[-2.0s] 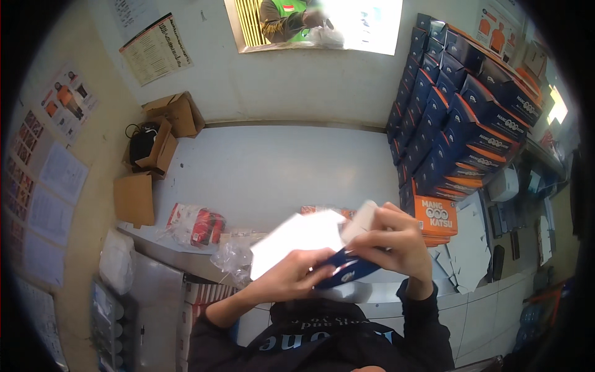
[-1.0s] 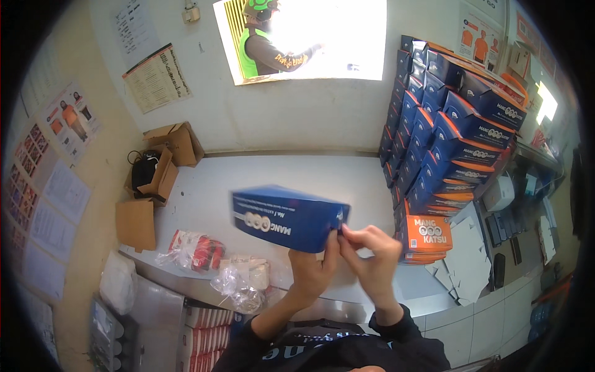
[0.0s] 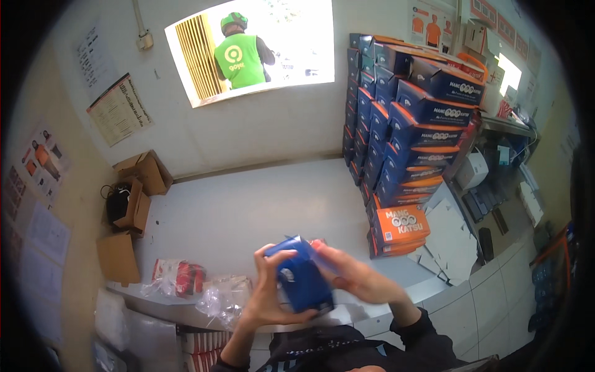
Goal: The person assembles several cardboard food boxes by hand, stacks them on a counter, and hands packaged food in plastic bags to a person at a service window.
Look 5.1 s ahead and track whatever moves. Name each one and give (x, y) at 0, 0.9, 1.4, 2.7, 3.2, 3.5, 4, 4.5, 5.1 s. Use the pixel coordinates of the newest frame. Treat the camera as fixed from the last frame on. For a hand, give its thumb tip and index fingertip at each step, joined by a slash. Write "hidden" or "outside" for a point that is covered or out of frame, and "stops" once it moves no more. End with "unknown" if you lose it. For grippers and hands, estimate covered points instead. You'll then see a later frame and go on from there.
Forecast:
orange and blue cardboard food box: (302, 275) (304, 260) (335, 292) (404, 216) (410, 218) stops
orange and blue cardboard food box: (453, 237) (453, 237) (453, 237) (453, 237) (453, 237) (447, 234) (446, 330) outside outside
left hand: (306, 311)/(284, 250) (278, 258)/(305, 249) (306, 299)/(315, 277) (374, 242)/(342, 238) (390, 250)/(353, 247) (407, 289)/(368, 283) (449, 350)/(458, 333) outside outside
right hand: (342, 282)/(325, 245) (333, 289)/(332, 279) (327, 298)/(343, 262) (426, 213)/(426, 197) (422, 261)/(427, 242) (435, 242)/(434, 239) (463, 338)/(459, 338) outside/(458, 366) outside

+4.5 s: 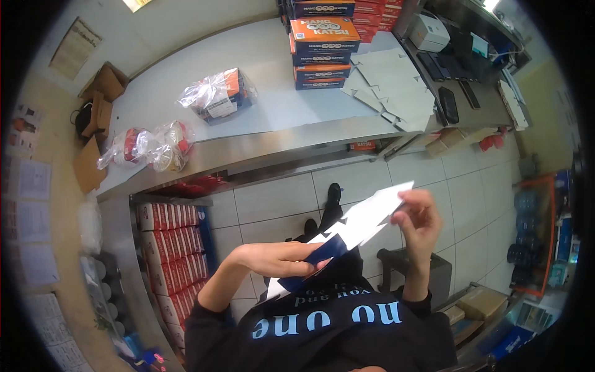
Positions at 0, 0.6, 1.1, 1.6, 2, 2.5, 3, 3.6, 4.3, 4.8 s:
orange and blue cardboard food box: (344, 237) (322, 228) (276, 193) (283, 252) (318, 214) (327, 267) (371, 269) (433, 326) (432, 356) (382, 297)
left hand: (313, 271)/(326, 268) (317, 263)/(331, 243) (273, 189)/(265, 163) (313, 249)/(315, 222) (304, 251)/(307, 247) (359, 273)/(365, 261) (380, 275)/(380, 271) (398, 360)/(414, 343) (401, 359)/(424, 310) (341, 268)/(365, 255)
right hand: (387, 230)/(394, 208) (345, 245)/(339, 238) (348, 224)/(347, 216) (326, 196)/(329, 170) (383, 166)/(370, 164) (367, 284)/(371, 266) (418, 278)/(421, 271) (441, 325)/(452, 319) (428, 371)/outside (400, 318)/(398, 315)

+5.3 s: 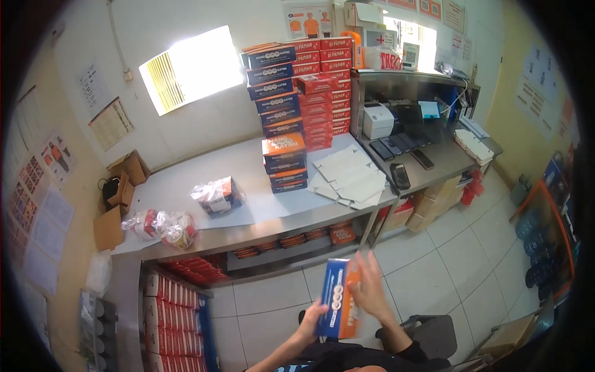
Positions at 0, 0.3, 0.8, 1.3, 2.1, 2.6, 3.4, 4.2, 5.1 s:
orange and blue cardboard food box: (341, 298) (326, 293) (303, 236) (270, 144) (277, 137) stops
orange and blue cardboard food box: (351, 174) (351, 174) (351, 174) (351, 174) (351, 174) (363, 175) (364, 182) (336, 153) (353, 189)
left hand: (318, 303)/(324, 291) (324, 291)/(317, 262) (309, 269)/(283, 231) (268, 152)/(262, 158) (316, 170)/(298, 167) (362, 156)/(360, 152) (352, 165)/(358, 164) (332, 132)/(324, 128) (344, 186)/(348, 180)
right hand: (337, 296)/(346, 270) (324, 287)/(331, 267) (311, 275)/(310, 233) (322, 186)/(325, 177) (322, 186)/(321, 177) (372, 165)/(365, 160) (368, 147)/(364, 141) (367, 140)/(366, 133) (376, 160)/(373, 168)

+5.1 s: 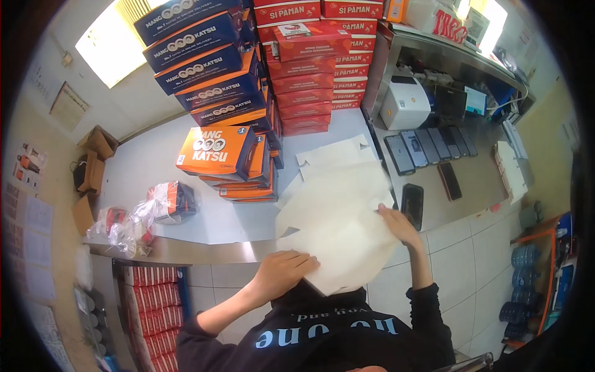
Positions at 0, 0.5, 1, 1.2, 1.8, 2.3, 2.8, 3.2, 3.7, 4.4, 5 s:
orange and blue cardboard food box: (337, 228) (301, 251) (302, 221) (285, 237) (286, 257) (350, 256) (312, 247) (341, 268) (306, 231) (330, 271) (267, 207)
left hand: (308, 269)/(317, 262) (336, 269)/(342, 258) (304, 236)/(298, 224) (321, 241)/(315, 231) (317, 240)/(316, 229) (318, 320)/(341, 289) (316, 291)/(315, 233) (333, 300)/(311, 218) (276, 236)/(312, 228) (324, 271)/(307, 235) (256, 250)/(211, 217)
right hand: (383, 206)/(375, 208) (343, 274)/(346, 263) (354, 243)/(355, 239) (331, 268)/(336, 271) (338, 248)/(340, 244) (379, 262)/(383, 249) (356, 262)/(343, 240) (349, 301)/(328, 273) (323, 255)/(321, 232) (324, 263)/(325, 236) (260, 266)/(260, 205)

